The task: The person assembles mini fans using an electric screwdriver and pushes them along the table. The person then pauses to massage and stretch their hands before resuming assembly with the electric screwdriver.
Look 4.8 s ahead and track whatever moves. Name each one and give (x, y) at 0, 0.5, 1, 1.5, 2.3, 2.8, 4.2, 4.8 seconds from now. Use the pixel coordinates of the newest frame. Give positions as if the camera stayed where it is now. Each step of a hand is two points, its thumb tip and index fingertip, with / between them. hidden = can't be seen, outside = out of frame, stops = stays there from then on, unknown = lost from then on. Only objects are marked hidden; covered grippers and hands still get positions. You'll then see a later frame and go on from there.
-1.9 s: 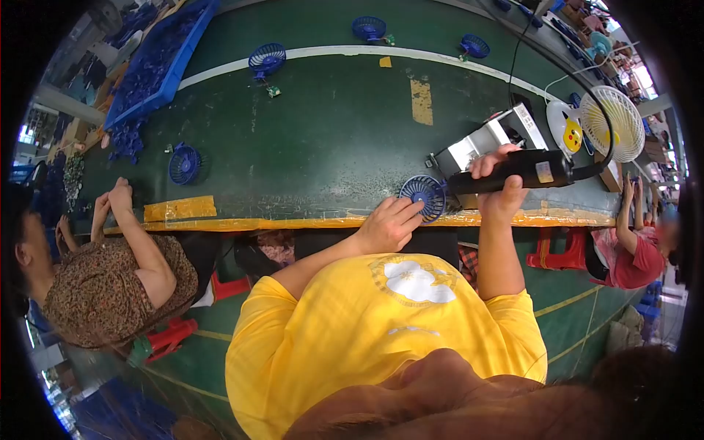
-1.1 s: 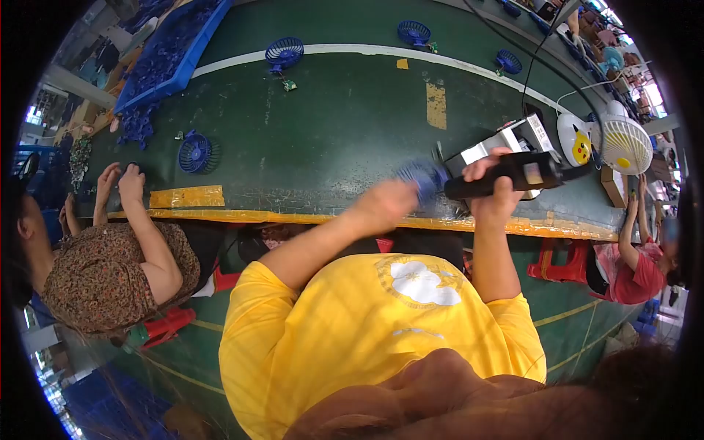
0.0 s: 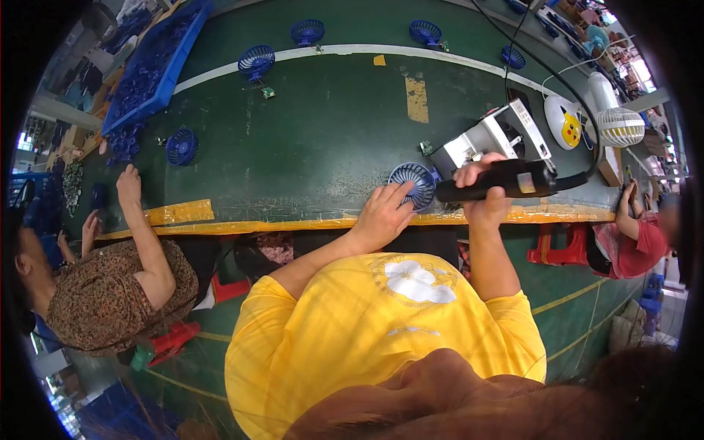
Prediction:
black electric screwdriver: (500, 181) (462, 183) (537, 168) (488, 158) (496, 161) (480, 176) (467, 186) (532, 169)
blue mini fan head: (411, 186) (409, 178) (413, 178) (417, 179) (358, 112) (348, 24) stops
blue mini fan head: (181, 146) (181, 146) (181, 146) (181, 146) (181, 146) (205, 139) (414, 183) (416, 186)
left hand: (410, 216)/(408, 207) (412, 213)/(410, 204) (411, 213)/(411, 205) (414, 217)/(414, 208) (355, 136)/(358, 122) (229, 142)/(217, 139) (411, 214)/(408, 206) (404, 217)/(412, 208)
right hand: (496, 194)/(486, 157) (436, 203)/(440, 169) (532, 175)/(530, 142) (474, 173)/(470, 136) (485, 167)/(481, 134) (466, 187)/(461, 152) (440, 199)/(448, 168) (531, 176)/(524, 144)

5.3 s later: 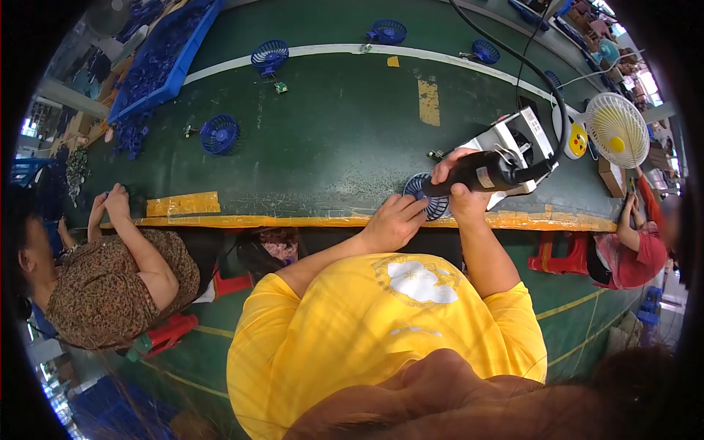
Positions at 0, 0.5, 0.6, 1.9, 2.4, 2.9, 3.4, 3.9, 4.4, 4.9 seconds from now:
black electric screwdriver: (473, 175) (493, 172) (509, 177) (485, 187) (487, 184) (530, 188) (463, 175) (505, 172) (551, 185) (507, 181)
blue mini fan head: (427, 196) (416, 190) (383, 123) (492, 61) stops
blue mini fan head: (219, 134) (219, 134) (219, 134) (415, 185) (415, 189) (425, 204) (423, 199) (399, 159) (365, 26) (365, 26)
blue mini fan head: hidden hidden hidden hidden (218, 131) (218, 131) (218, 131) (218, 131) (259, 126) (420, 185)
left hand: (419, 225)/(423, 215) (406, 216)/(410, 208) (372, 149)/(375, 129) (415, 216)/(408, 209) (410, 217)/(410, 209) (412, 230)/(420, 221) (417, 226)/(419, 218) (388, 189)/(398, 178) (276, 142)/(270, 138) (417, 216)/(413, 209)
right hand: (448, 190)/(452, 154) (479, 182)/(475, 150) (498, 186)/(491, 150) (467, 204)/(466, 162) (474, 197)/(469, 160) (529, 200)/(523, 163) (437, 191)/(443, 160) (500, 181)/(491, 146) (553, 198)/(547, 156) (503, 193)/(496, 157)

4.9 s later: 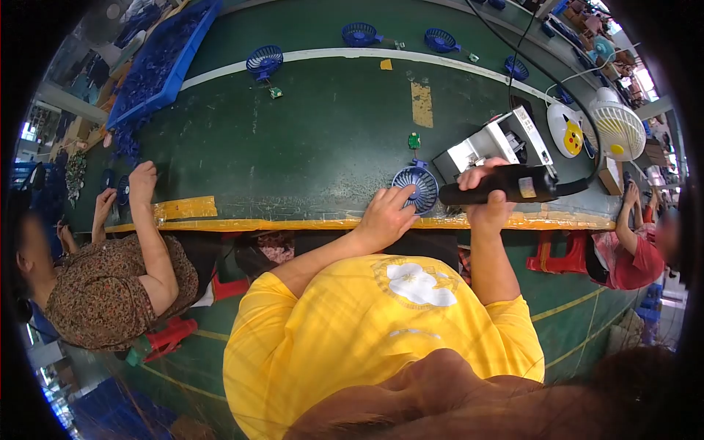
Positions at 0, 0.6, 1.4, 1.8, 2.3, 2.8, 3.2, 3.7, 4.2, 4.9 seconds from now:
black electric screwdriver: (502, 186) (467, 194) (500, 191) (457, 179) (478, 177) (472, 174) (473, 175) (493, 201) (535, 195) (469, 193)
blue mini fan head: (415, 189) (413, 195) (421, 209) (420, 206) (421, 207) (422, 207) (421, 208) (321, 42) stops
blue mini fan head: hidden hidden hidden hidden (209, 155) (209, 155) (209, 155) (215, 146) (348, 168) (408, 195)
left hand: (414, 220)/(410, 212) (413, 222)/(409, 216) (412, 235)/(419, 224) (412, 231)/(418, 224) (411, 231)/(417, 224) (413, 231)/(419, 224) (412, 229)/(418, 222) (231, 137)/(207, 125) (358, 192)/(354, 189) (410, 224)/(406, 217)
right hand: (496, 199)/(490, 161) (439, 207)/(447, 174) (490, 203)/(487, 163) (426, 192)/(437, 166) (463, 188)/(460, 156) (449, 186)/(450, 160) (453, 183)/(456, 154) (478, 209)/(476, 173) (525, 201)/(528, 167) (450, 213)/(452, 171)

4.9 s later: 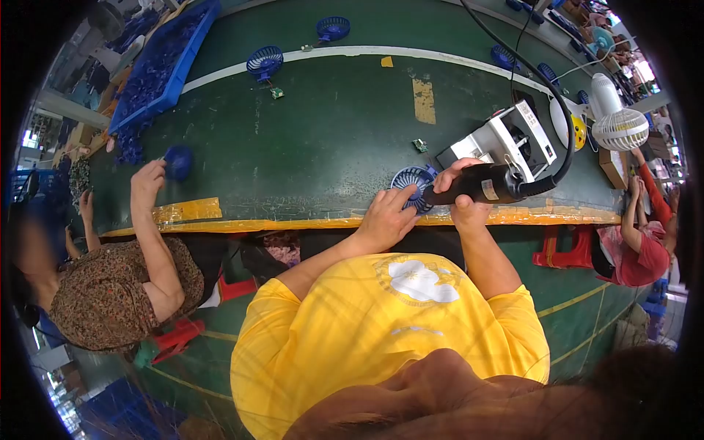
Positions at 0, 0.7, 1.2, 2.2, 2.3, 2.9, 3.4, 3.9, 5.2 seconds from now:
black electric screwdriver: (475, 185) (459, 194) (534, 182) (448, 164) (444, 163) (512, 180) (537, 181) (485, 199) (515, 174)
blue mini fan head: (414, 189) (413, 191) (414, 190) (416, 196) (415, 197) (321, 61) stops
blue mini fan head: (178, 163) (178, 163) (178, 163) (178, 163) (178, 163) (178, 163) (328, 159) (416, 199) (411, 200)
left hand: (416, 220)/(411, 213) (415, 221)/(410, 214) (411, 220)/(409, 214) (409, 224)/(414, 215) (409, 224)/(414, 215) (279, 112)/(270, 97) (342, 180)/(337, 175) (411, 227)/(405, 219) (407, 228)/(406, 221)
right hand: (457, 205)/(457, 164) (425, 210)/(437, 176) (530, 193)/(521, 151) (420, 182)/(426, 150) (411, 182)/(417, 155) (503, 188)/(500, 145) (524, 186)/(527, 157) (469, 213)/(468, 172) (510, 183)/(505, 150)

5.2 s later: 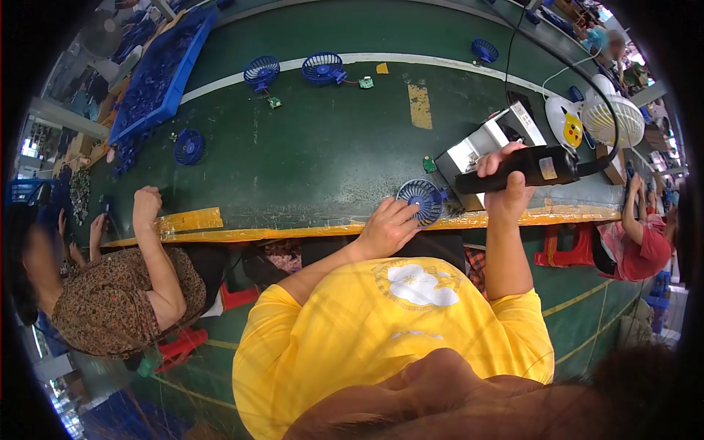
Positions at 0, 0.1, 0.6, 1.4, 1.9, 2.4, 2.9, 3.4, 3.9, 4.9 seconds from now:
black electric screwdriver: (519, 169) (504, 171) (446, 169) (458, 158) (456, 160) (463, 165) (476, 189) (476, 190) (479, 181) (486, 194)
blue mini fan head: (419, 202) (419, 203) (421, 205) (425, 205) (426, 204) (422, 202) (286, 102) (467, 53) stops
blue mini fan head: (262, 73) (262, 73) (262, 73) (262, 73) (262, 73) (262, 73) (262, 73) (262, 73) (286, 46) (354, 44)
left hand: (416, 231)/(414, 224) (415, 231)/(414, 224) (415, 230)/(415, 221) (415, 229)/(414, 222) (415, 230)/(415, 222) (412, 232)/(411, 225) (307, 110)/(302, 110) (349, 79)/(337, 62) (317, 81)/(305, 68) (307, 85)/(297, 75)
right hand: (515, 179)/(509, 147) (498, 183)/(488, 147) (415, 186)/(421, 163) (433, 174)/(435, 144) (433, 176)/(431, 147) (436, 177)/(438, 152) (458, 197)/(460, 170) (450, 199)/(455, 176) (455, 198)/(451, 174) (465, 222)/(462, 185)

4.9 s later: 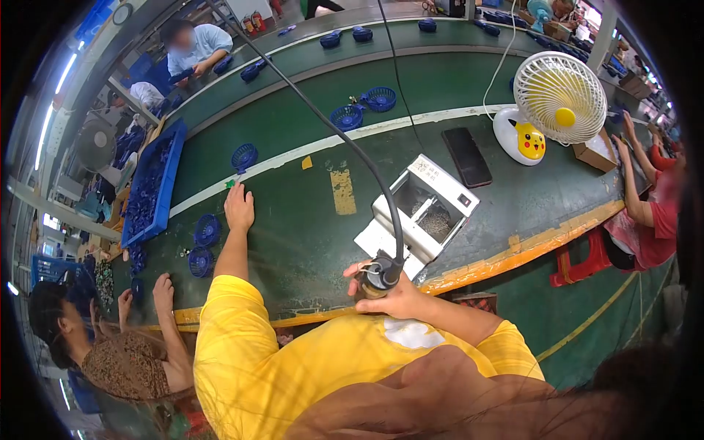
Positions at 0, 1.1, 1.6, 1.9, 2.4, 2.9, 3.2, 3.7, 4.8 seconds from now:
black electric screwdriver: (378, 276) (318, 282) (342, 308) (350, 304) (372, 301) (351, 284) (341, 286) (343, 295) (364, 266)
blue mini fan head: (207, 230) (207, 230) (207, 230) (207, 230) (207, 230) (207, 230) (207, 230) (207, 230) (301, 257)
left hand: (249, 193)/(242, 185) (254, 205)/(244, 198) (254, 215)/(246, 211) (254, 214)/(244, 207) (255, 215)/(244, 208) (255, 217)/(244, 208) (251, 214)/(244, 210) (253, 231)/(248, 218) (297, 283)/(300, 277)
right hand: (357, 309)/(346, 276) (294, 293)/(299, 267) (319, 311)/(320, 287) (320, 308)/(328, 284) (343, 310)/(347, 278) (320, 292)/(327, 258) (309, 295)/(314, 262) (316, 301)/(321, 273) (352, 273)/(358, 236)

